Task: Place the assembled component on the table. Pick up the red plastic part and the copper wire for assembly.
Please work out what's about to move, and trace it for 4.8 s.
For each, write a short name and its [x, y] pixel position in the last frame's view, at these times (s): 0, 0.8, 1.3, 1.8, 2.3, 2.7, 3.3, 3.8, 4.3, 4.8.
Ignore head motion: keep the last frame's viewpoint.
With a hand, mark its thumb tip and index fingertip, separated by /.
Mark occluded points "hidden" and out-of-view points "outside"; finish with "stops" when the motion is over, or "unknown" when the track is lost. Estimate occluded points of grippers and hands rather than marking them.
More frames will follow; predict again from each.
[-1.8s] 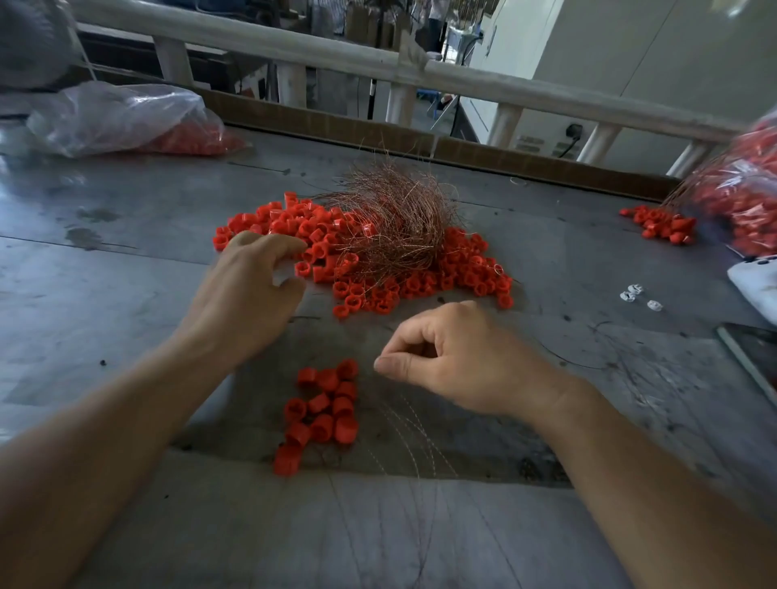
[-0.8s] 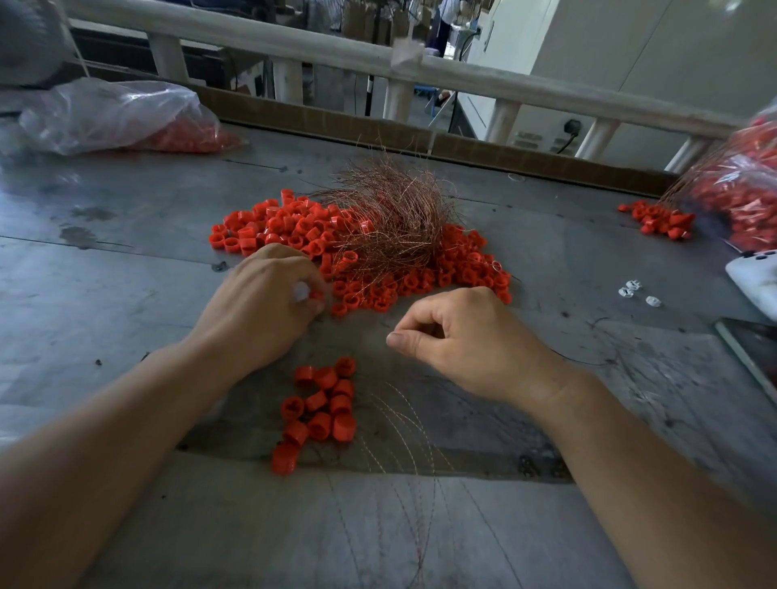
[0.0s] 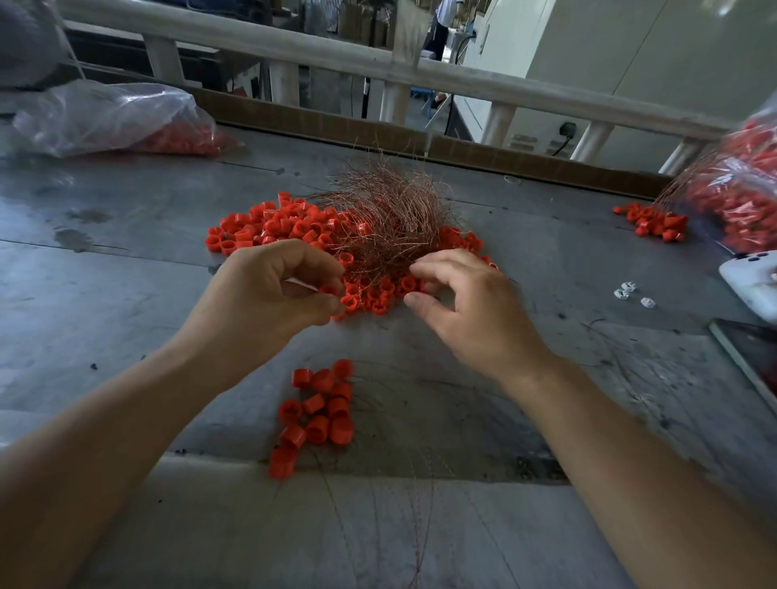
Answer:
red plastic cap: hidden hidden hidden hidden [361, 283] [362, 283] [373, 289] [376, 293] [377, 291] [376, 285]
thin copper wire: hidden [404, 268] [412, 249] [384, 292] [463, 249] [393, 287] [394, 292] [392, 297] [394, 293] [398, 289]
left hand: [339, 310]/[348, 280] [347, 318]/[357, 287] [362, 319]/[366, 290] [378, 308]/[385, 300] [360, 314]/[383, 275] [369, 319]/[384, 274] [369, 318]/[402, 261] [370, 327]/[399, 263] [368, 313]/[411, 258] [370, 306]/[398, 268]
right hand: [402, 292]/[405, 259] [417, 284]/[417, 274] [432, 249]/[433, 258] [401, 280]/[399, 287] [479, 216]/[474, 221] [406, 277]/[404, 282] [398, 284]/[397, 289] [391, 293]/[393, 296] [396, 288]/[398, 289] [401, 290]/[410, 271]

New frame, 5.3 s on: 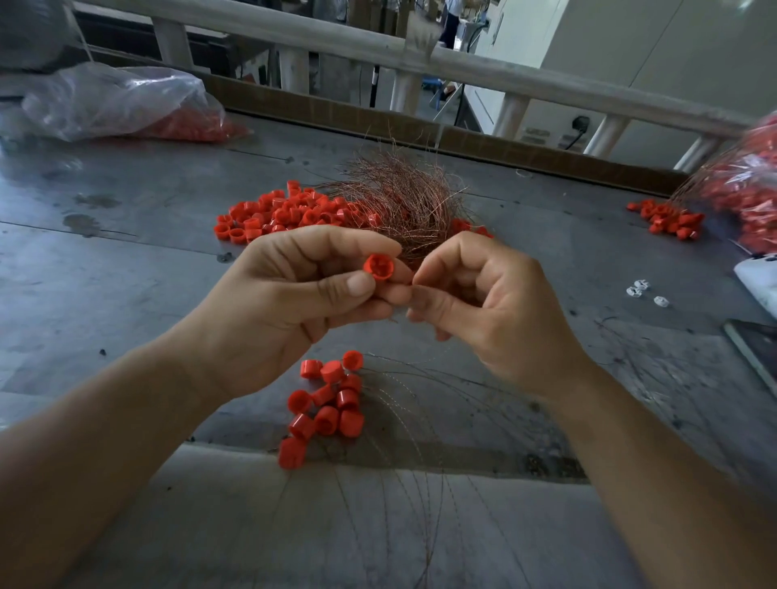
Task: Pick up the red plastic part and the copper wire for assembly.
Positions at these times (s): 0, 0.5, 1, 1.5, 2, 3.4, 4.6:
red plastic cap: [379, 267] [353, 249] [370, 260] [384, 273] [389, 285] [389, 291] [391, 315]
thin copper wire: [408, 284] [431, 285] [459, 359] [471, 360] [421, 327] [419, 341] [422, 375]
small red plastic insert: hidden hidden [510, 296] [510, 294] [440, 273] [414, 281] [397, 316]
left hand: [366, 292]/[404, 260] [342, 278]/[379, 238] [358, 289]/[394, 250] [373, 297]/[406, 261] [380, 306]/[413, 270] [387, 310]/[415, 287] [388, 337]/[419, 314]
right hand: [388, 293]/[415, 283] [462, 272]/[459, 289] [498, 267]/[491, 268] [494, 268]/[501, 269] [428, 274]/[425, 260] [405, 295]/[396, 265] [385, 327]/[391, 305]

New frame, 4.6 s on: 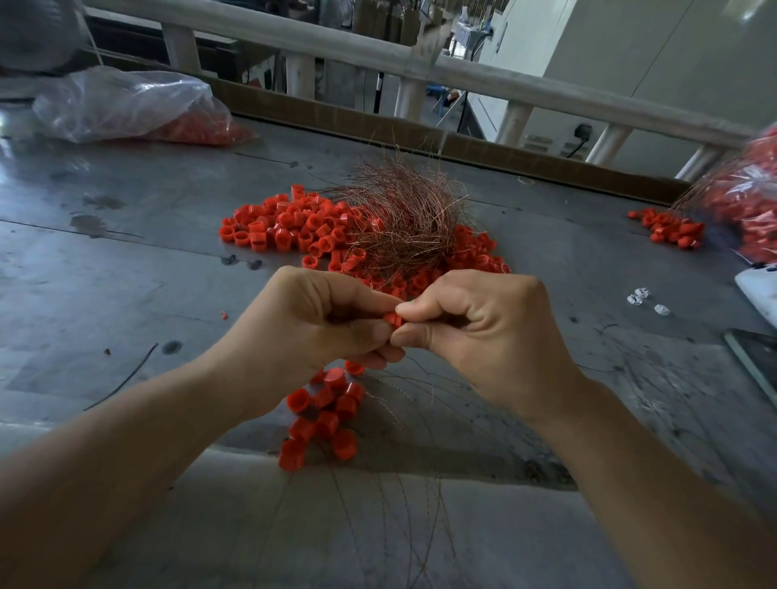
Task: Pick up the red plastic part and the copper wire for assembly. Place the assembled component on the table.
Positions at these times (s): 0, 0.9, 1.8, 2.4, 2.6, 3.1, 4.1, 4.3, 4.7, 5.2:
red plastic cap: [392, 319] [404, 327] [358, 276] hidden hidden hidden [328, 373] stops
thin copper wire: [422, 379] [394, 412] [391, 288] [395, 285] [395, 312] [399, 362] hidden hidden hidden hidden
left hand: [389, 341]/[420, 319] [426, 353]/[428, 261] [358, 259]/[384, 213] [351, 303]/[357, 281] [359, 333]/[367, 303] [354, 372]/[375, 353] [309, 273]/[321, 265] [293, 268]/[308, 240] [304, 278]/[317, 242] [310, 283]/[341, 246]
right hand: [386, 331]/[393, 309] [391, 332]/[384, 321] [385, 300]/[380, 291] [419, 276]/[432, 290] [413, 322]/[434, 326] [415, 385]/[416, 364] [423, 351]/[436, 353] [418, 352]/[433, 352] [409, 356]/[424, 357] [402, 361]/[421, 359]

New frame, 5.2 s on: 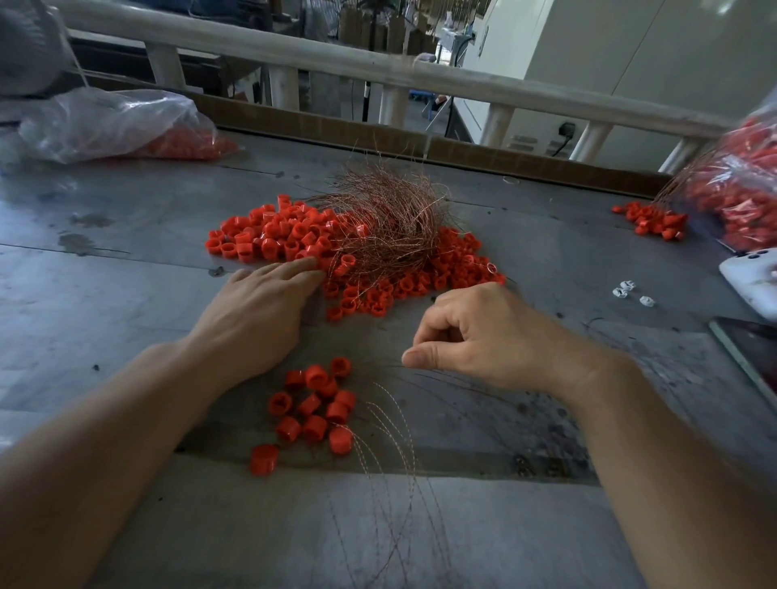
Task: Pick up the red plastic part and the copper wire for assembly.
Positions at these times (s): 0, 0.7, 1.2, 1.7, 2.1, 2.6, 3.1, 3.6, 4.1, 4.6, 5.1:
thin copper wire: hidden hidden hidden hidden [424, 253] [426, 243] [378, 305] [376, 283] [377, 282] [388, 277] [402, 268]
left hand: [300, 290]/[329, 252] [310, 282]/[316, 275] [338, 295]/[351, 282] [340, 299]/[353, 284] [336, 295]/[358, 277] [346, 293]/[355, 263] [378, 316]/[385, 297] [363, 286]/[370, 283] [358, 261]/[354, 288] [373, 314]/[392, 274] [365, 306]/[371, 267]
right hand: [390, 361]/[410, 359] [409, 323]/[427, 329] [415, 290]/[415, 245] [425, 275]/[426, 246] [443, 257]/[454, 241] [435, 252]/[459, 191] [382, 308]/[384, 271] [417, 276]/[399, 269] [418, 278]/[400, 269] [405, 272]/[397, 265] [428, 260]/[424, 265]

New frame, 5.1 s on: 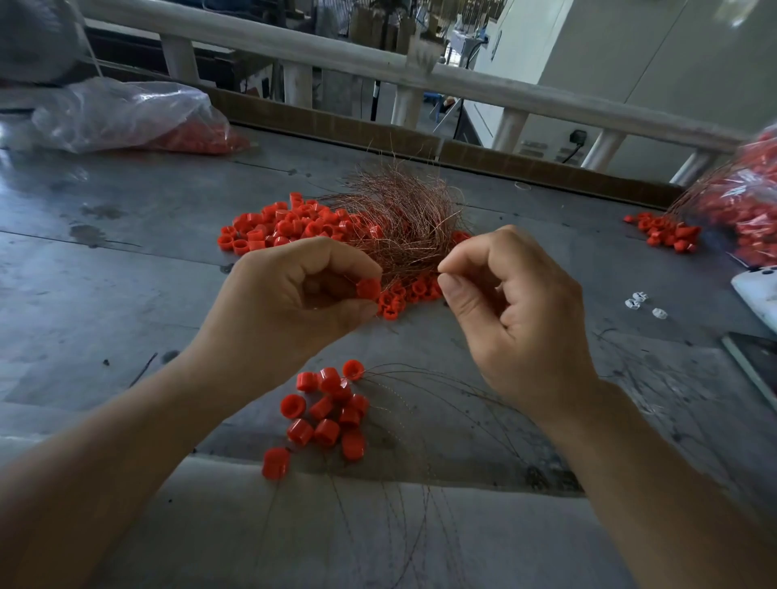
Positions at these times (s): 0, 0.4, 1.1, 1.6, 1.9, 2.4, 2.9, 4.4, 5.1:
red plastic cap: [368, 289] [367, 299] [374, 294] [377, 292] [373, 296] [376, 294] [387, 282] [380, 290] [384, 292]
thin copper wire: [419, 274] [406, 287] [401, 298] [399, 297] [397, 302] [397, 300] [411, 293] [406, 309] [460, 323]
left hand: [381, 312]/[388, 272] [390, 325]/[393, 286] [398, 329]/[381, 281] [392, 327]/[389, 282] [390, 330]/[381, 284] [392, 328]/[387, 285] [371, 298]/[402, 257] [367, 308]/[397, 283] [368, 312]/[398, 287]
right hand: [445, 267]/[441, 272] [429, 267]/[438, 280] [407, 290]/[413, 300] [409, 296]/[403, 302] [409, 301]/[409, 312] [408, 296]/[405, 302] [421, 288]/[418, 299] [389, 315]/[392, 321] [469, 290]/[471, 284]

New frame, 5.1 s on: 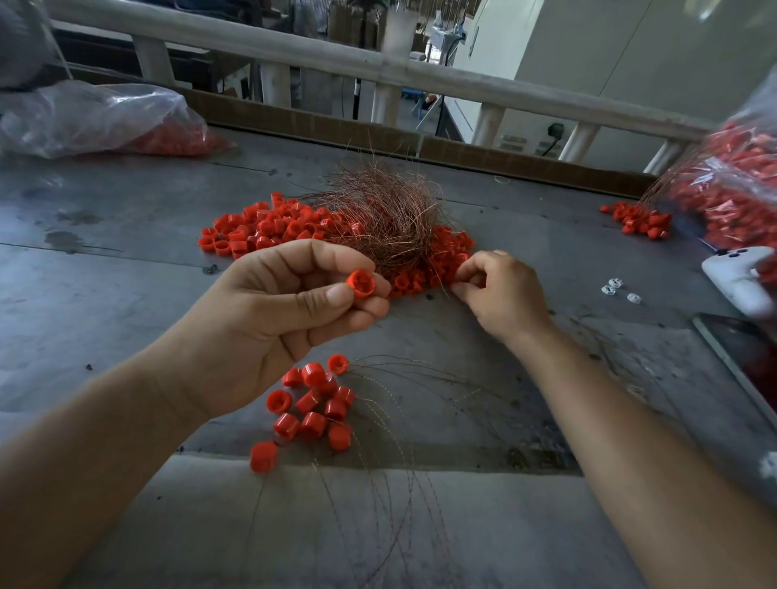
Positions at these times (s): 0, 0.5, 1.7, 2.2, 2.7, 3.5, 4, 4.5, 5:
red plastic cap: [361, 284] [361, 290] [364, 299] [360, 298] [361, 304] [366, 314] [365, 315] [374, 335] [370, 336]
thin copper wire: [435, 311] [454, 322] [429, 330] [406, 334] [397, 346] [396, 362] [394, 365] [397, 390] [387, 414]
small red plastic insert: hidden [462, 242] [395, 287] [385, 287] [374, 302] [373, 313] [372, 315] hidden hidden
left hand: [345, 304]/[374, 278] [352, 308]/[377, 285] [356, 319]/[385, 298] [353, 316]/[383, 291] [359, 322]/[377, 295] [362, 330]/[395, 310] [358, 333]/[389, 305] [362, 342]/[385, 288] [384, 363]/[399, 261]
right hand: [451, 283]/[453, 277] [451, 257]/[453, 230] [398, 293]/[384, 276] [373, 299]/[365, 270] [363, 315]/[356, 286] [363, 324]/[360, 295] [358, 325]/[359, 291] [352, 350]/[345, 328] [356, 342]/[359, 347]

